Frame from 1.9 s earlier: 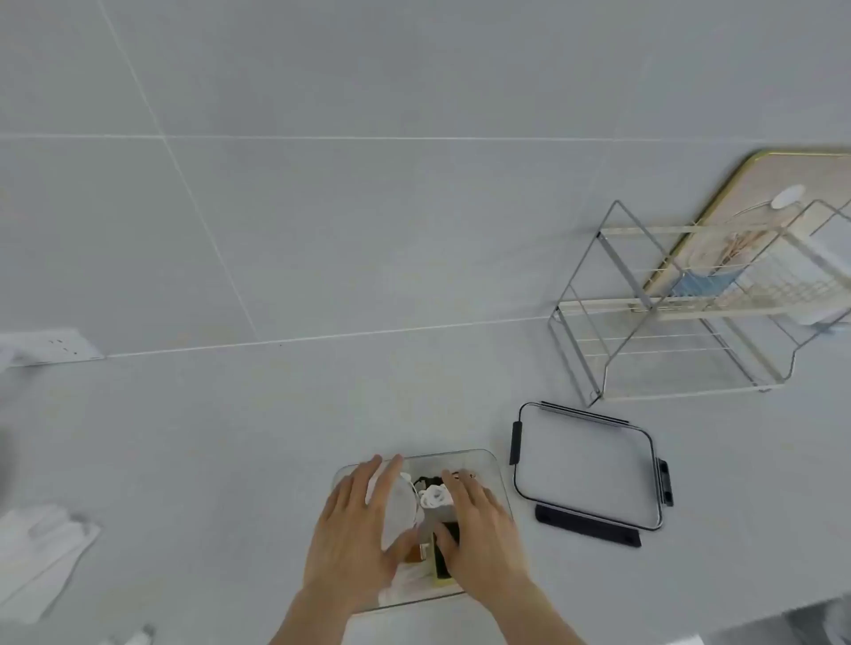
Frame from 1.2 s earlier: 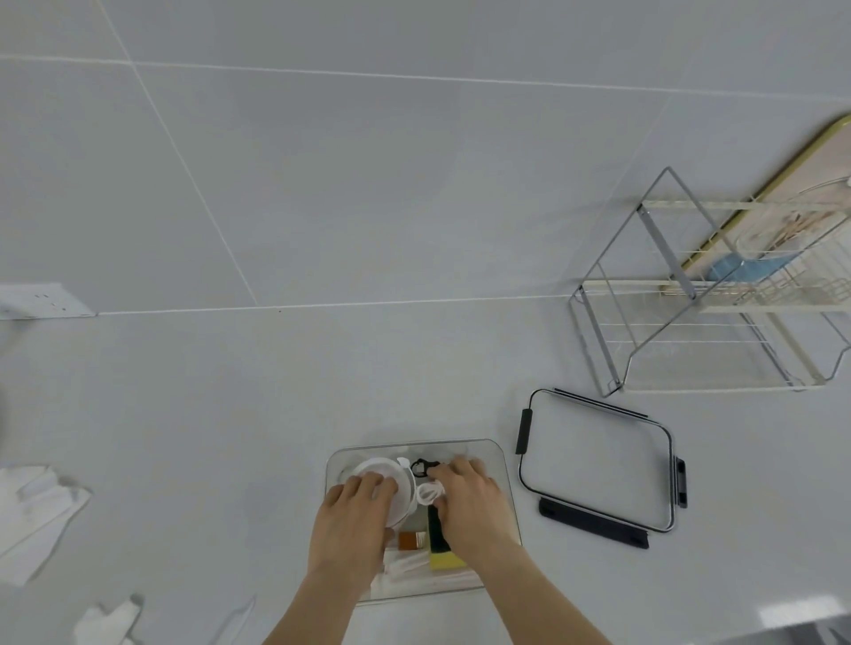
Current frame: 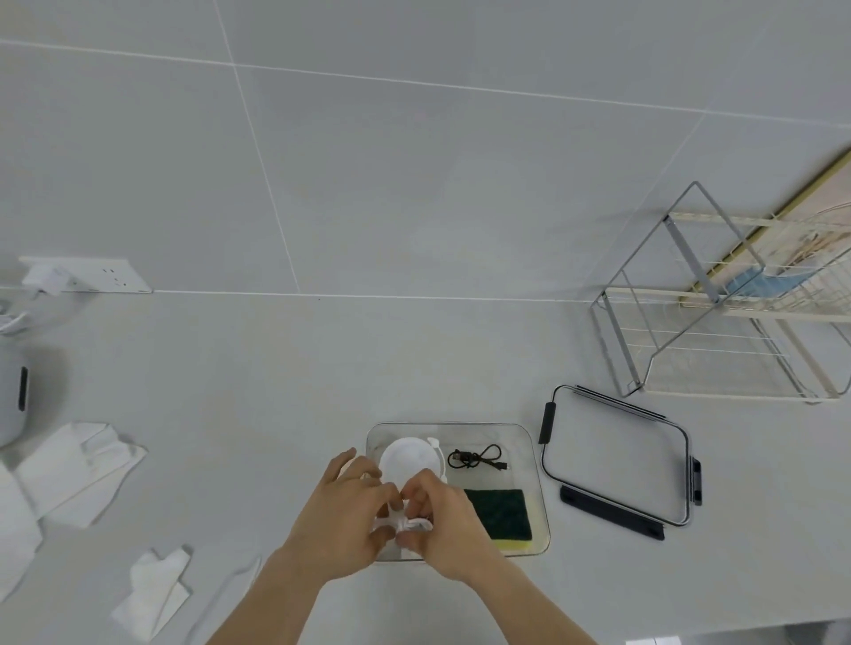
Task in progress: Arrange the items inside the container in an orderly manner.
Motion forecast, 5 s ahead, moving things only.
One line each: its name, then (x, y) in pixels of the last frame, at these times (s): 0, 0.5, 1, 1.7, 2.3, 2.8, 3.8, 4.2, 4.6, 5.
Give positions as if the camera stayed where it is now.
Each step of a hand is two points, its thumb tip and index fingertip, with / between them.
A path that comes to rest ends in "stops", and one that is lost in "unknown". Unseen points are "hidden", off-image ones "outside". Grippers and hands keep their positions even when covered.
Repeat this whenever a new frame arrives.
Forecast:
bundled black cable: (476, 457) (455, 458) (468, 454) (419, 487) (425, 500) stops
round white plastic cup: (411, 467) (411, 467) (411, 467) (421, 459) (423, 467) (429, 465) (483, 462) (495, 466) stops
left hand: (388, 535)/(394, 514) (389, 520)/(385, 520) (397, 553)/(417, 507) (383, 482)/(408, 452) (405, 469)/(416, 439) (420, 472)/(401, 437) (463, 456)/(452, 452) (474, 453)/(464, 447) (497, 484)/(476, 444) (492, 476)/(468, 451)
right hand: (395, 540)/(403, 500) (463, 467)/(455, 460) (495, 470)/(480, 449) (440, 499)/(421, 485) (464, 468)/(459, 452) (458, 465)/(452, 446) (493, 514)/(493, 502) (490, 521)/(497, 523) (484, 558)/(501, 550) (484, 564)/(503, 554)

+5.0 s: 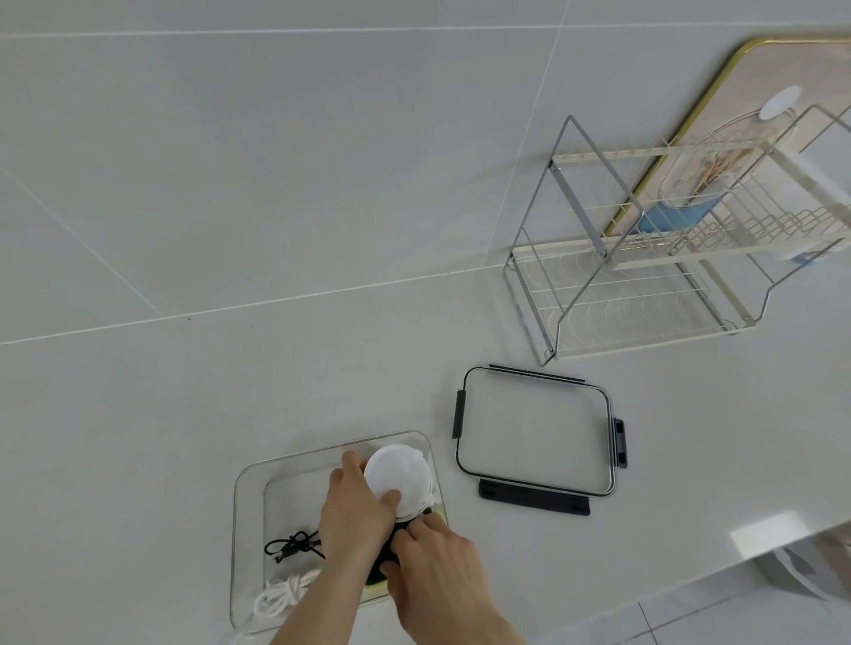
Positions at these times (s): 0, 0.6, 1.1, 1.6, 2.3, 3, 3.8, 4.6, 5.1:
green and yellow sponge: (384, 555) (384, 555) (385, 566) (379, 561) (376, 557) (314, 505) (302, 491) stops
left hand: (395, 492)/(367, 469) (318, 521)/(330, 486) (345, 510)/(342, 499) (368, 548)/(347, 536) (366, 532)/(368, 534) (269, 480)/(279, 484) (257, 579)/(286, 529) (322, 568)/(339, 552) (328, 541)/(338, 540)
right hand: (383, 603)/(401, 588) (390, 553)/(388, 537) (407, 533)/(412, 517) (390, 530)/(404, 516) (379, 522)/(390, 501) (356, 532)/(368, 507) (339, 552)/(326, 519) (335, 576)/(353, 570) (367, 552)/(364, 541)

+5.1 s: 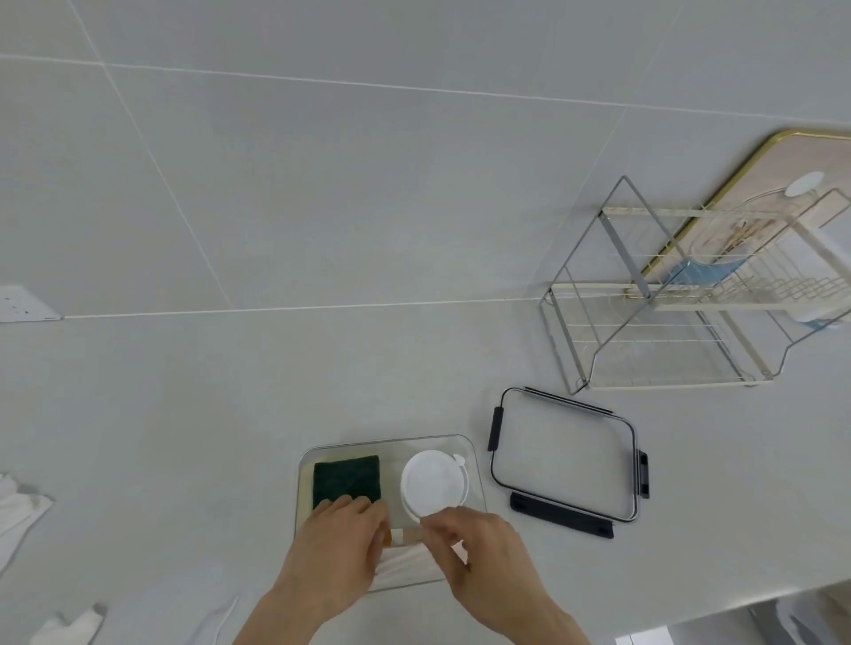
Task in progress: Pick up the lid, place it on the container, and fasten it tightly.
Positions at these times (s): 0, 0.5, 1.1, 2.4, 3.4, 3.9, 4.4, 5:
clear lid with black latches: (564, 453) (570, 451) (556, 460) (381, 427) (395, 512) (393, 488) stops
left hand: (382, 525)/(390, 525) (525, 417)/(522, 405) (503, 427)/(489, 406) (275, 447)/(276, 438) (305, 533)/(284, 513) (309, 500)/(287, 474) (314, 493)/(291, 461) (412, 580)/(396, 472)
right hand: (425, 534)/(419, 526) (629, 458)/(629, 453) (647, 479)/(645, 470) (509, 421)/(488, 420) (481, 499)/(492, 481) (478, 473)/(481, 460) (478, 470)/(480, 444) (396, 455)/(397, 401)

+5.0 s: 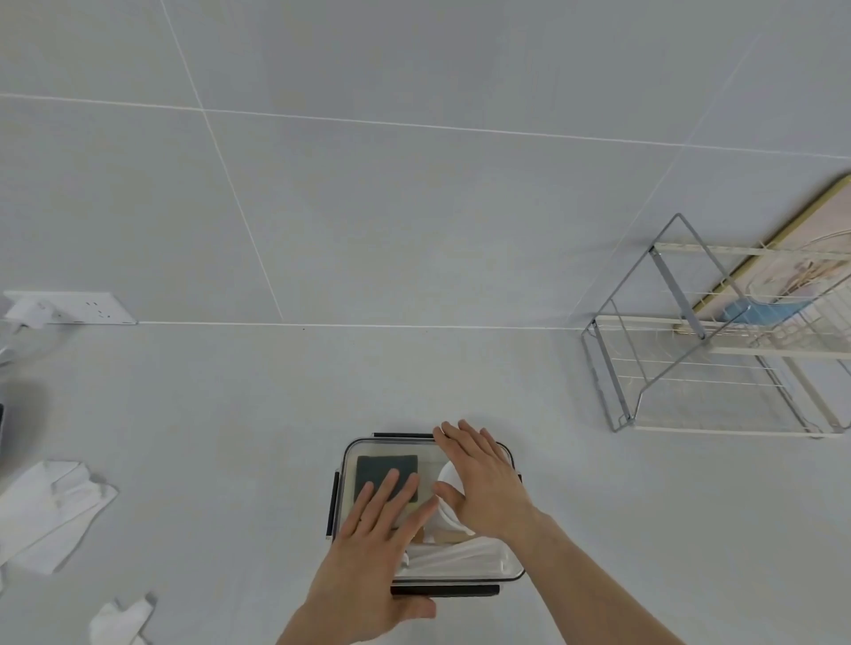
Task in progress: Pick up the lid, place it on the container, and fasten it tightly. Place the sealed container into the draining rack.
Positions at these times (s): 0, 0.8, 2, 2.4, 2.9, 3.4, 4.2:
clear rectangular container: (428, 515) (428, 515) (427, 438) (473, 406) (635, 461) (773, 443) (714, 377)
clear lid with black latches: (428, 509) (430, 495) (423, 432) (471, 401) (654, 461) (809, 439) (744, 368)
left hand: (447, 610)/(435, 497) (429, 527)/(410, 456) (353, 434)/(322, 409) (394, 392)/(361, 363) (578, 449)/(546, 417) (760, 440)/(725, 411) (736, 400)/(710, 366)
right hand: (434, 479)/(438, 425) (466, 462)/(492, 419) (487, 434)/(527, 411) (563, 421)/(588, 394) (757, 491)/(762, 468) outside (784, 379)/(790, 358)

